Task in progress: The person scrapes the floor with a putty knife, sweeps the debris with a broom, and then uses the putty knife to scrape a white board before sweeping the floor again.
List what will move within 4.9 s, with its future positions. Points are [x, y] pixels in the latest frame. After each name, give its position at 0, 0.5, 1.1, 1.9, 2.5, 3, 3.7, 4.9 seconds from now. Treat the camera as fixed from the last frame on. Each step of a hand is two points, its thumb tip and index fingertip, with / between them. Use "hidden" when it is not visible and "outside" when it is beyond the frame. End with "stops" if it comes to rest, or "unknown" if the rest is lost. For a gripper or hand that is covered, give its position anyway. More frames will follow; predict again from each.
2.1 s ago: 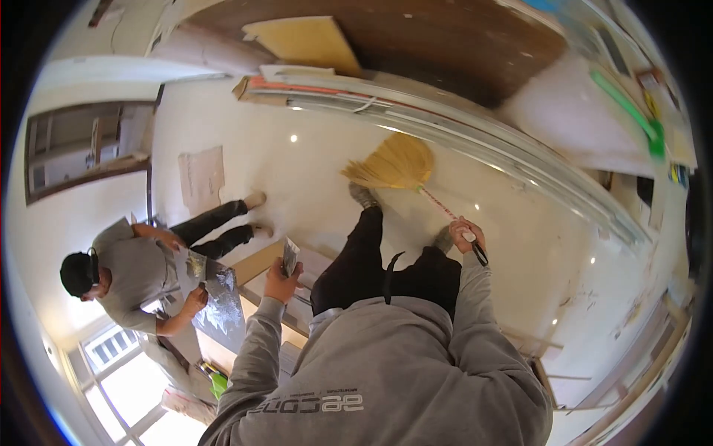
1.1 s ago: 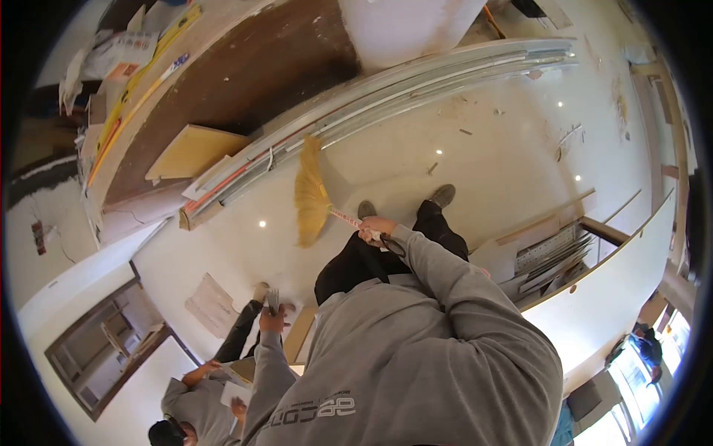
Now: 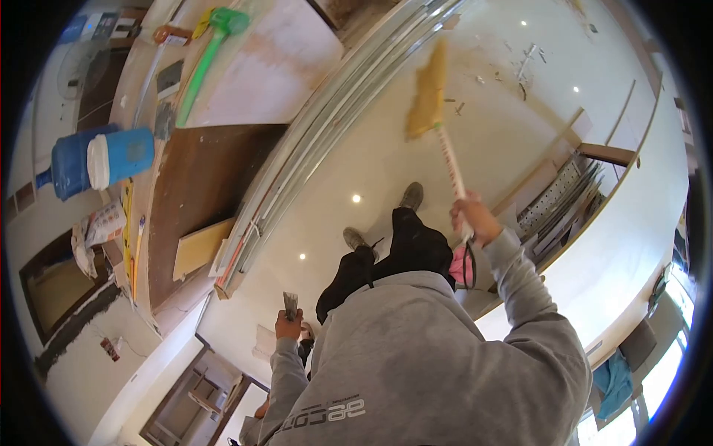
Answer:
yellow grass broom: [437, 123] [425, 140] [507, 30] [532, 49] [584, 18] [578, 89] [571, 16] [614, 39]
metal putty knife: [291, 306] [284, 290] [279, 181] [397, 125] [412, 57] outside outside outside
left hand: [300, 310]/[294, 315] [295, 296]/[289, 300] [292, 184]/[283, 192] [414, 133]/[399, 142] [429, 65]/[410, 71] outside outside outside
right hand: [456, 203]/[459, 193] [450, 164]/[448, 163] [505, 70]/[506, 72] [556, 74]/[557, 75] [599, 60]/[596, 57] [604, 136]/[602, 140] [569, 4]/[566, 4] [619, 47]/[620, 49]

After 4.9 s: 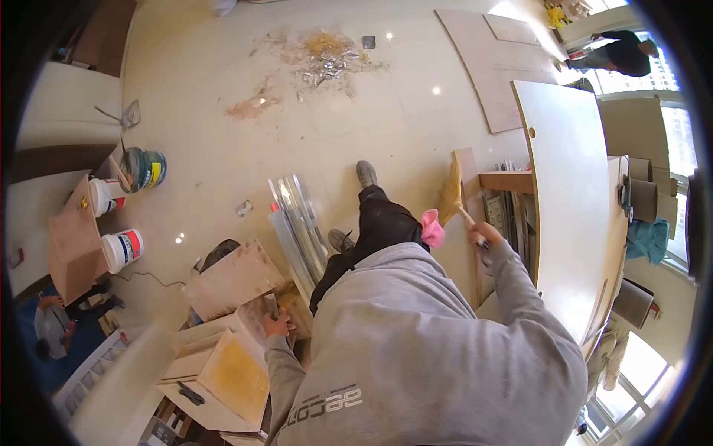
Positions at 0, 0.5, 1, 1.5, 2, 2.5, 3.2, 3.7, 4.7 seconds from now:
yellow grass broom: [458, 204] [414, 99] [493, 100] [403, 60] [345, 53] [294, 143] [265, 84] [175, 203] [210, 126]
metal putty knife: [272, 307] [245, 278] [268, 271] [265, 268] [305, 270] [321, 287] [437, 253] [399, 265] [345, 285]
left hand: [283, 308]/[274, 312] [257, 274]/[249, 283] [281, 270]/[274, 280] [278, 265]/[274, 278] [317, 269]/[313, 281] [328, 280]/[334, 290] [439, 242]/[447, 249] [402, 254]/[413, 260] [344, 273]/[357, 277]
right hand: [472, 227]/[474, 228] [433, 127]/[436, 129] [484, 140]/[488, 135] [412, 88]/[413, 88] [402, 94]/[404, 90] [339, 116]/[342, 117] [318, 59]/[316, 60] [213, 164]/[213, 162] [231, 100]/[231, 99]

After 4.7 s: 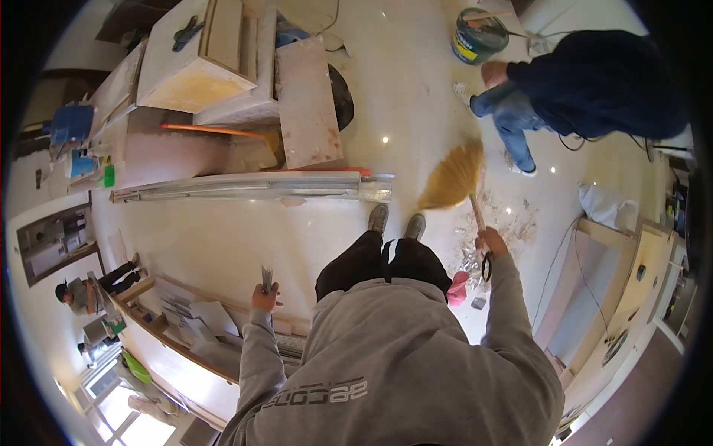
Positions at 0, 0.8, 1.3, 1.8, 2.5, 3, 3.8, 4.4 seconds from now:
yellow grass broom: [470, 192] [474, 195] [524, 225] [468, 101] [399, 43] [475, 76] outside outside
metal putty knife: [267, 280] [297, 296] [306, 305] [318, 224] [237, 147] [300, 132] [292, 113] [305, 6]
left hand: [278, 284]/[272, 291] [309, 301]/[301, 305] [318, 313]/[308, 316] [329, 233]/[318, 237] [249, 148]/[242, 160] [307, 137]/[296, 150] [303, 108]/[302, 123] [312, 3]/[304, 15]
right hand: [479, 232]/[481, 230] [491, 224]/[492, 225] [528, 261]/[527, 262] [505, 169]/[505, 168] [421, 56]/[418, 58] [493, 93]/[494, 94] outside outside

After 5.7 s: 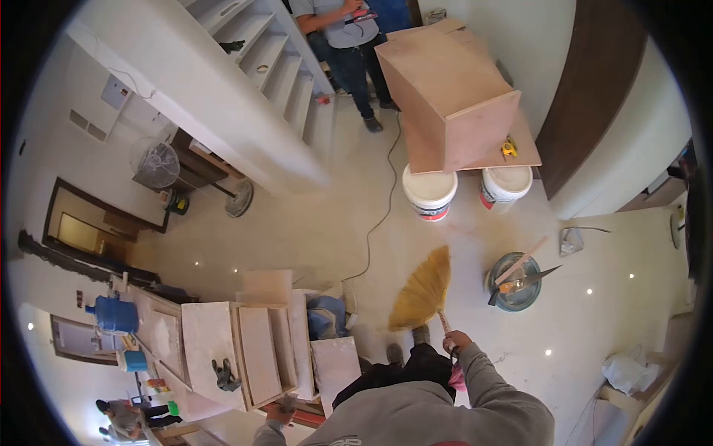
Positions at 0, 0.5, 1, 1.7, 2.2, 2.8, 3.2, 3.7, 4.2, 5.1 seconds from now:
yellow grass broom: [439, 309] [373, 285] [445, 351] [435, 319] [450, 357] [481, 222] [469, 233] [458, 323] [466, 377] [508, 203]
metal putty knife: [287, 405] [307, 398] [317, 400] [332, 402] [309, 412] [313, 338] [306, 285] [318, 323] [323, 344] [336, 269]
left hand: [294, 408]/[287, 408] [315, 402]/[310, 403] [305, 419]/[303, 425] [336, 410]/[325, 406] [314, 418]/[310, 420] [317, 340]/[308, 342] [314, 290]/[308, 295] [321, 331]/[313, 332] [325, 351]/[317, 351] [339, 275]/[332, 279]
right hand: [445, 334]/[446, 334] [418, 325]/[421, 322] [466, 387]/[473, 384] [457, 369]/[460, 363] [479, 407]/[482, 404] [501, 273]/[504, 271] [467, 275]/[473, 271] [459, 375]/[465, 368] [470, 434]/[474, 428] [499, 284]/[490, 299]

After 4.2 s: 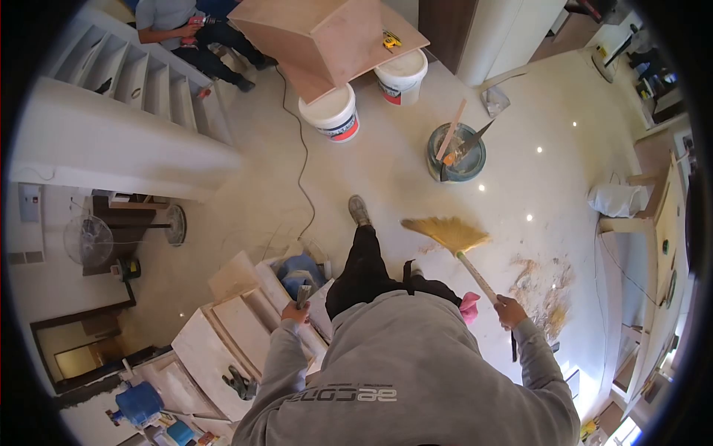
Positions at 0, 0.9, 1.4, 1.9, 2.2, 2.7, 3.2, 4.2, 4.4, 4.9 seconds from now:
yellow grass broom: [457, 251] [399, 67] [429, 53] [426, 114] [416, 132] [398, 149] [421, 229] [423, 232] [468, 250] [433, 245]
metal putty knife: [303, 297] [276, 220] [270, 196] [262, 222] [270, 199] [287, 268] [309, 331] [301, 349] [307, 361] [306, 313]
left hand: [309, 302]/[303, 308] [280, 222]/[277, 231] [276, 197]/[271, 207] [267, 224]/[262, 234] [277, 200]/[274, 210] [294, 266]/[285, 273] [316, 334]/[310, 340] [309, 347]/[307, 351] [314, 364]/[310, 371] [314, 315]/[307, 322]
right hand: [498, 305]/[499, 298] [426, 132]/[423, 146] [430, 87]/[429, 91] [407, 155]/[410, 154] [398, 182]/[401, 182] [406, 199]/[414, 185] [459, 270]/[460, 256] [464, 266]/[457, 259] [505, 285]/[498, 273] [496, 287]/[495, 276]

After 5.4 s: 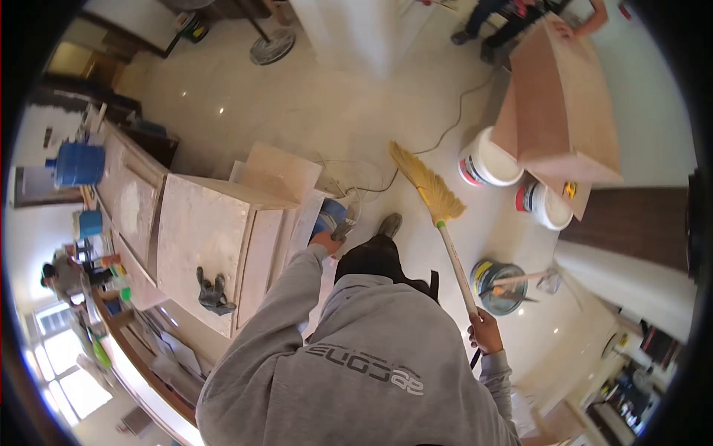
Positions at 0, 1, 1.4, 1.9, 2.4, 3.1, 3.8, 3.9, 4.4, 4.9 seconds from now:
yellow grass broom: [440, 222] [401, 110] [358, 109] [358, 92] [418, 75] [425, 114] [435, 214] [447, 225] [444, 215] [458, 261]
metal putty knife: [341, 230] [346, 245] [343, 304] [369, 262] [340, 209] [326, 184] [305, 243] [308, 241] [323, 254] [291, 267]
left hand: [344, 240]/[330, 235] [353, 245]/[352, 255] [350, 301]/[357, 311] [375, 257]/[379, 271] [350, 206]/[349, 222] [333, 184]/[325, 196] [311, 246]/[305, 256] [313, 244]/[307, 254] [331, 261]/[318, 267] [295, 277]/[282, 280]
right hand: [472, 314]/[470, 311] [472, 130]/[474, 135] [438, 113]/[441, 117] [439, 96]/[441, 100] [481, 102]/[482, 107] [475, 180]/[479, 176] [463, 259]/[460, 255] [471, 270]/[468, 267] [455, 273]/[455, 261] [453, 307]/[453, 299]

